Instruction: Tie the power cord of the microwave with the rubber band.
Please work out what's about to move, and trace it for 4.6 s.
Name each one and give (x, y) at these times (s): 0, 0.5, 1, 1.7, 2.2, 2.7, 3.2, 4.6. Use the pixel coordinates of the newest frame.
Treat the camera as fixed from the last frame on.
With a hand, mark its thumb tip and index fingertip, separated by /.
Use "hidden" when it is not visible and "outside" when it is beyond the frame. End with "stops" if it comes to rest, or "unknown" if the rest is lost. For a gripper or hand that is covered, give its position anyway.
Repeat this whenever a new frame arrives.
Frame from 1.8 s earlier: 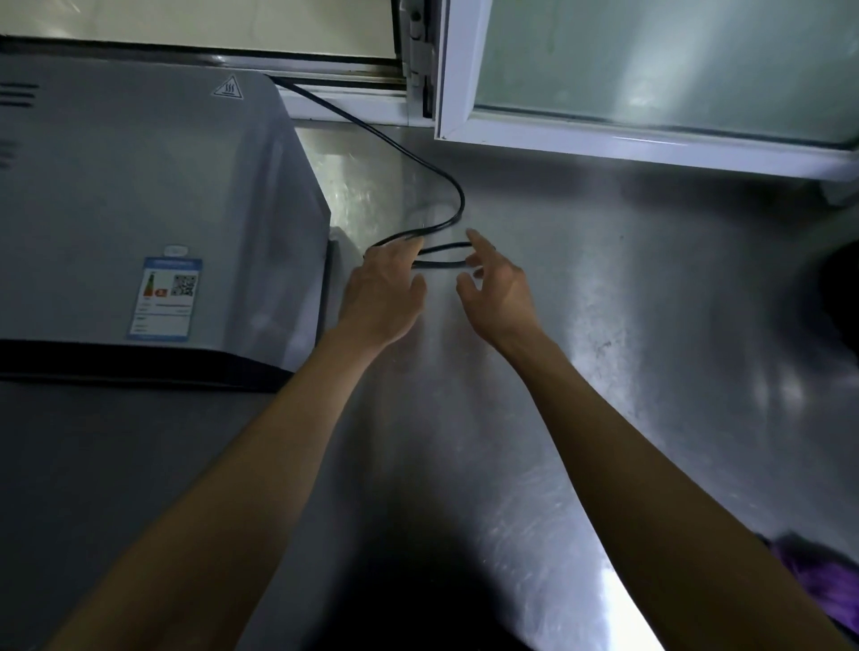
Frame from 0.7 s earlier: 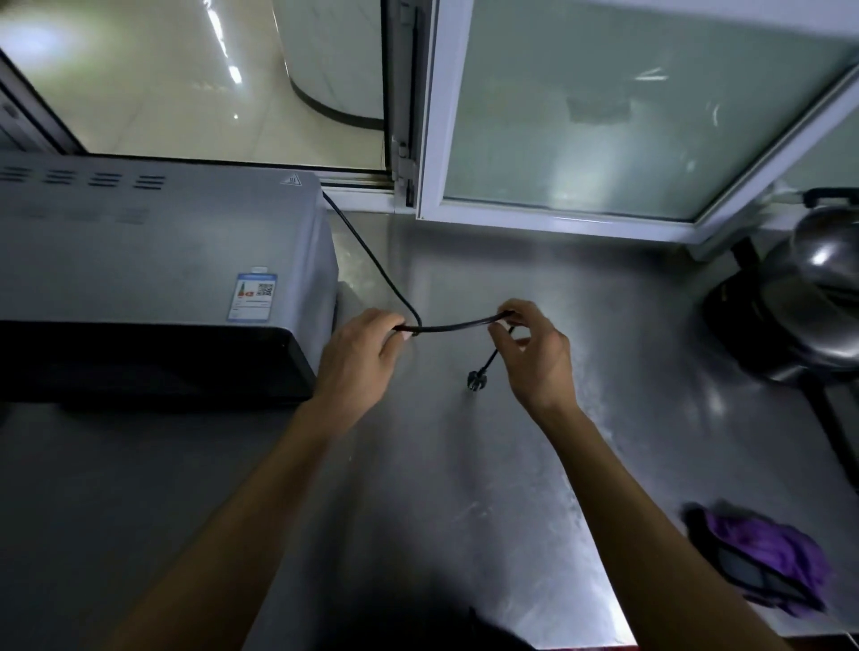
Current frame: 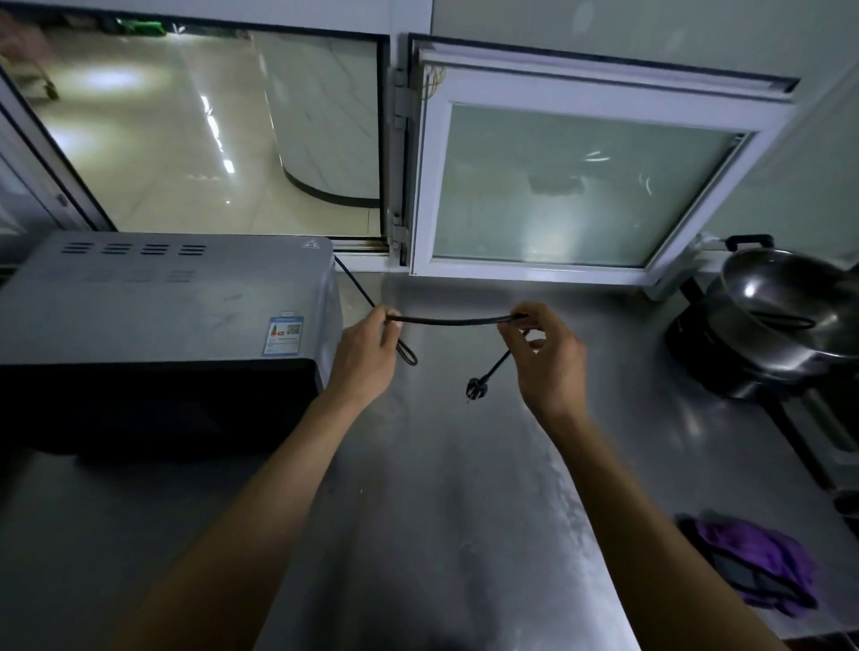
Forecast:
black power cord: (443, 322) (449, 292) (436, 290) (348, 275) (344, 278) (363, 279) (386, 281) (405, 294)
left hand: (396, 318)/(400, 324) (425, 295)/(423, 308) (423, 277)/(430, 279) (311, 240)/(324, 240) (310, 239)/(324, 240) (326, 237)/(338, 241) (328, 276)/(330, 276) (388, 305)/(392, 292)
right hand: (506, 324)/(510, 315) (499, 325)/(504, 300) (468, 323)/(471, 279) (363, 342)/(418, 270) (355, 340)/(400, 253) (388, 320)/(393, 297) (439, 287)/(442, 281) (426, 294)/(430, 274)

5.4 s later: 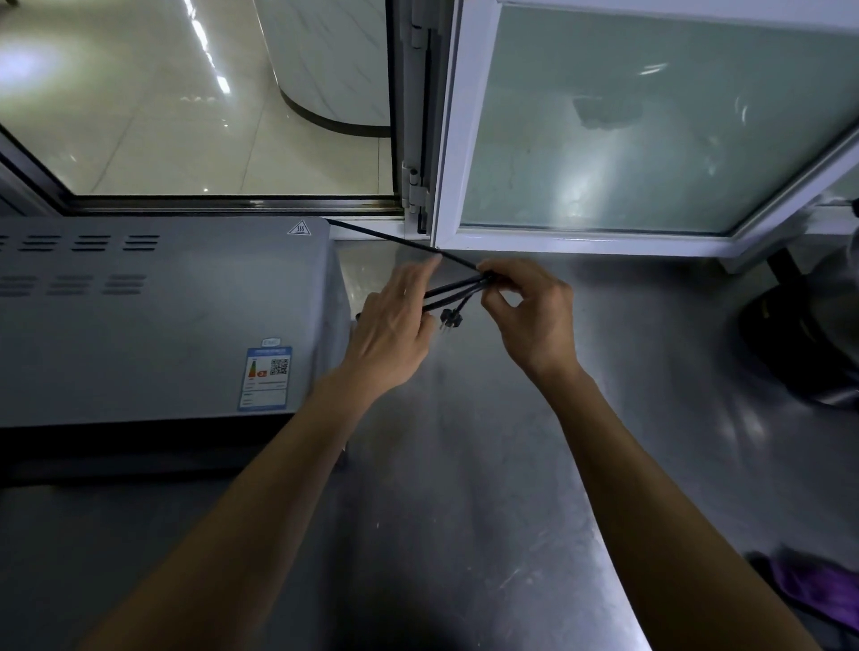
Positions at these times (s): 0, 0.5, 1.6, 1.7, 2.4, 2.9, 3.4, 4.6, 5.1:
black power cord: (450, 290) (460, 261) (447, 256) (447, 256) (452, 284) (454, 285) (456, 295) (454, 284) (453, 283)
left hand: (425, 309)/(435, 259) (440, 291)/(445, 225) (466, 287)/(450, 251) (457, 284)/(444, 258) (426, 301)/(428, 300) (431, 297)/(430, 295) (446, 314)/(454, 267) (442, 301)/(424, 295) (438, 296)/(452, 261)
right hand: (494, 285)/(486, 267) (494, 261)/(486, 238) (471, 236)/(466, 229) (478, 236)/(476, 232) (492, 259)/(493, 260) (498, 238)/(491, 278) (503, 267)/(509, 269) (507, 263)/(504, 265) (504, 261)/(500, 262)

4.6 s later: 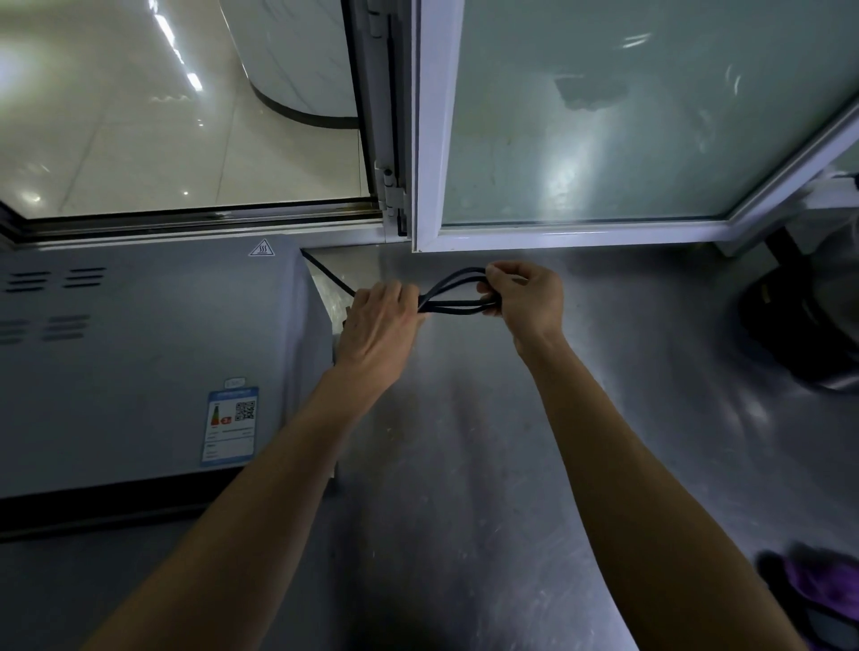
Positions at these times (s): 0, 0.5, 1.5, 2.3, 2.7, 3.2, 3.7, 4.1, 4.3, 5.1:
black power cord: (436, 297) (435, 296) (416, 218) (378, 165) (380, 169) (386, 193) (415, 257) (423, 266) stops
yellow rubber band: hidden hidden outside outside outside (450, 43) (482, 218) (499, 308) (492, 310) (492, 313)
left hand: (424, 315)/(405, 310) (420, 312)/(432, 273) (396, 244)/(395, 206) (356, 196)/(360, 166) (362, 199)/(365, 167) (368, 225)/(364, 187) (404, 280)/(400, 242) (410, 288)/(404, 253) stops
right hand: (493, 271)/(489, 272) (488, 268)/(485, 270) (482, 171)/(475, 159) outside outside (475, 6)/(466, 15) (517, 272)/(513, 267) (500, 314)/(503, 309) (496, 317)/(496, 310) (490, 329)/(500, 299)

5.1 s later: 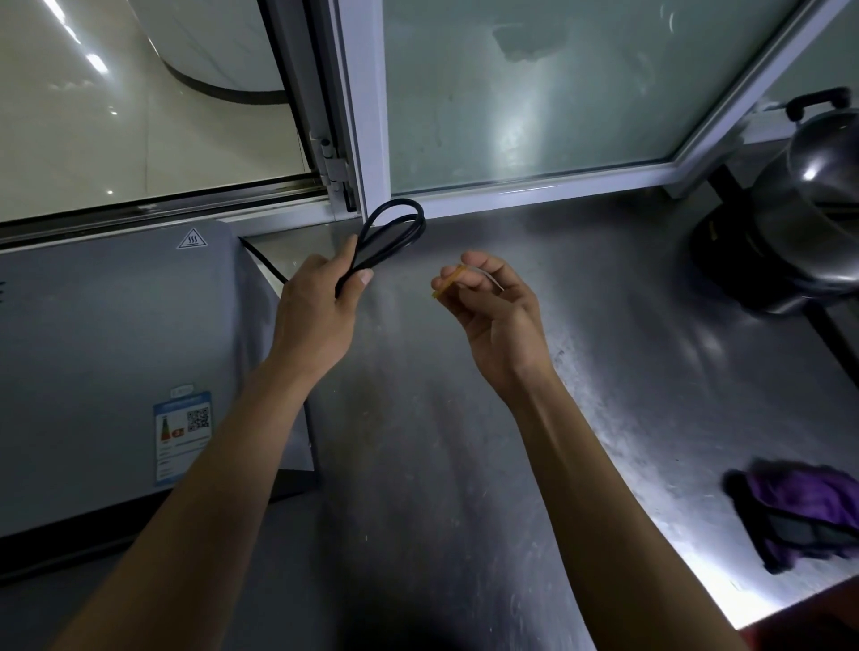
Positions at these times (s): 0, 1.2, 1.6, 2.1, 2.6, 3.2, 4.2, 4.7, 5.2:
black power cord: (373, 244) (375, 246) (376, 246) (388, 257) (387, 250) (385, 256) (369, 255) (374, 259) (382, 264)
yellow rubber band: (454, 279) (453, 294) (466, 290) (445, 235) (424, 245) (413, 275) (372, 268) (386, 285) (415, 266)
left hand: (361, 266)/(351, 230) (360, 267)/(352, 231) (363, 268)/(350, 231) (365, 272)/(367, 237) (367, 266)/(373, 228) (368, 267)/(375, 232) (361, 261)/(365, 241) (357, 268)/(367, 241) (364, 274)/(381, 248)
right hand: (454, 296)/(460, 263) (459, 283)/(479, 283) (469, 277)/(458, 271) (430, 243)/(448, 211) (409, 229)/(410, 227) (403, 238)/(389, 257) (404, 292)/(377, 312) (430, 331)/(402, 328) (414, 269)/(435, 222)

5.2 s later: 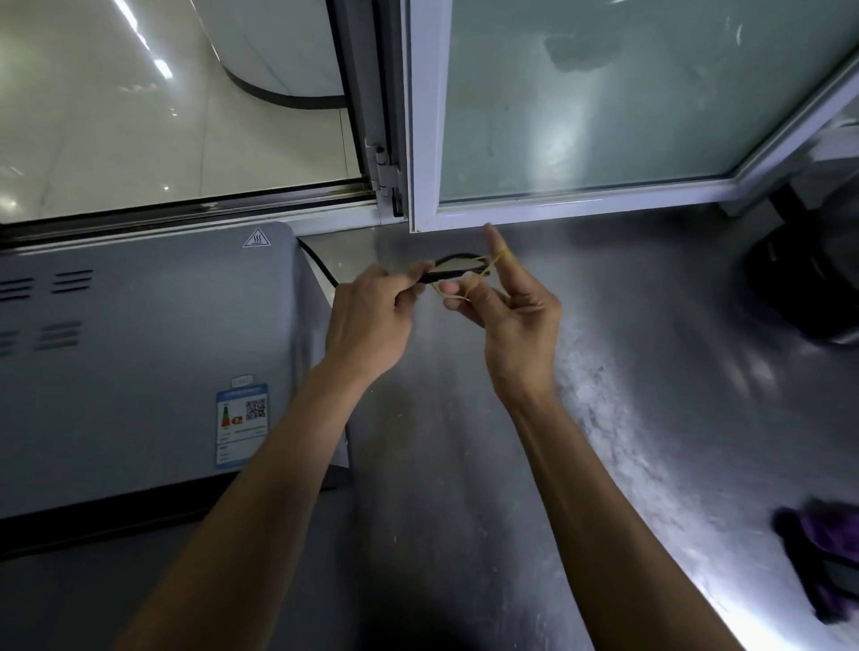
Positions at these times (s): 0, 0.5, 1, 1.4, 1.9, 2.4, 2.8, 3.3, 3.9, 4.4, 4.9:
black power cord: (432, 271) (436, 268) (440, 275) (446, 272) (453, 271) (460, 272) (454, 271) (443, 274) (441, 280) (445, 290) (443, 302)
yellow rubber band: (467, 275) (466, 282) (454, 320) (489, 296) (484, 298) (488, 282) (474, 282) (466, 293) (470, 299) (482, 299) (474, 299)
left hand: (414, 280)/(432, 256) (416, 282)/(405, 243) (416, 284)/(432, 247) (407, 282)/(435, 254) (410, 285)/(445, 245) (419, 290)/(447, 255) (428, 295)/(441, 246) (435, 273)/(436, 285) (444, 272)/(429, 305) (435, 296)/(412, 318) (443, 303)/(417, 323)
right hand: (466, 278)/(489, 232) (482, 277)/(495, 265) (474, 316)/(446, 304) (535, 287)/(522, 275) (509, 288)/(485, 289) (504, 245)/(484, 271) (501, 236)/(483, 261) (486, 252)/(471, 276) (478, 269)/(471, 286) (510, 263)/(494, 273) (491, 259)/(484, 271)

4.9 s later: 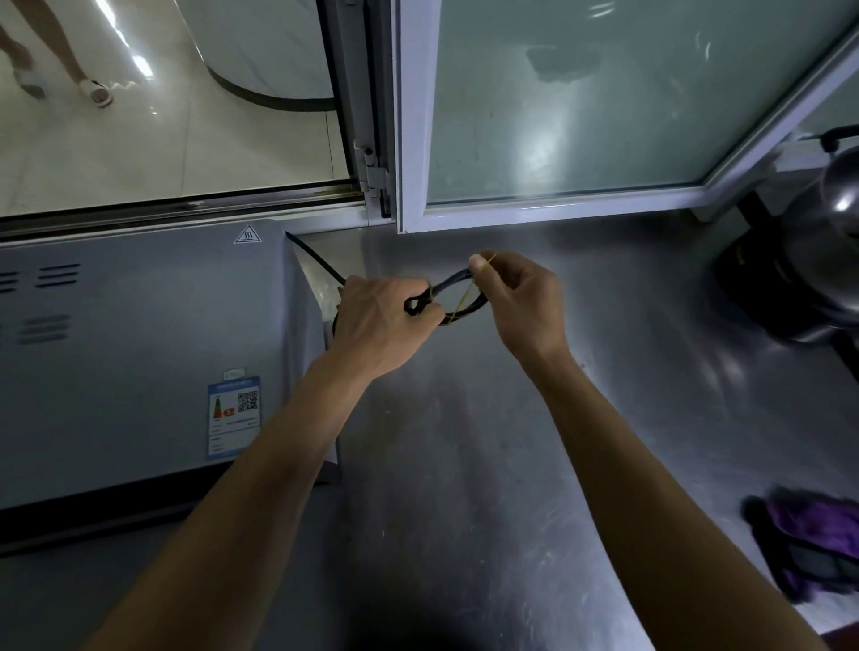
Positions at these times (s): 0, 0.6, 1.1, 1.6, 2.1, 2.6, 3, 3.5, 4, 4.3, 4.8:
black power cord: (432, 298) (431, 320) (433, 309) (437, 298) (436, 293) (434, 287) (438, 287) (443, 312) (417, 313) (401, 317) (379, 309)
yellow rubber band: (462, 295) (443, 321) (444, 314) (432, 300) (427, 294) (424, 289) (429, 289) (435, 311) (416, 312) (400, 317) (382, 310)
left hand: (432, 299)/(407, 318) (434, 316)/(419, 327) (438, 305)/(409, 326) (440, 300)/(407, 324) (429, 291)/(403, 315) (422, 293)/(406, 311) (427, 292)/(412, 307) (430, 313)/(413, 321) (414, 317)/(401, 293) (396, 328)/(391, 303) (369, 319)/(369, 297)
right hand: (477, 257)/(471, 269) (454, 289)/(443, 296) (466, 279)/(457, 293) (489, 281)/(465, 289) (441, 305)/(433, 297) (433, 304)/(428, 293) (475, 302)/(461, 279) (490, 302)/(479, 287) (455, 326)/(447, 307) (438, 338)/(432, 321) (418, 337)/(407, 327)

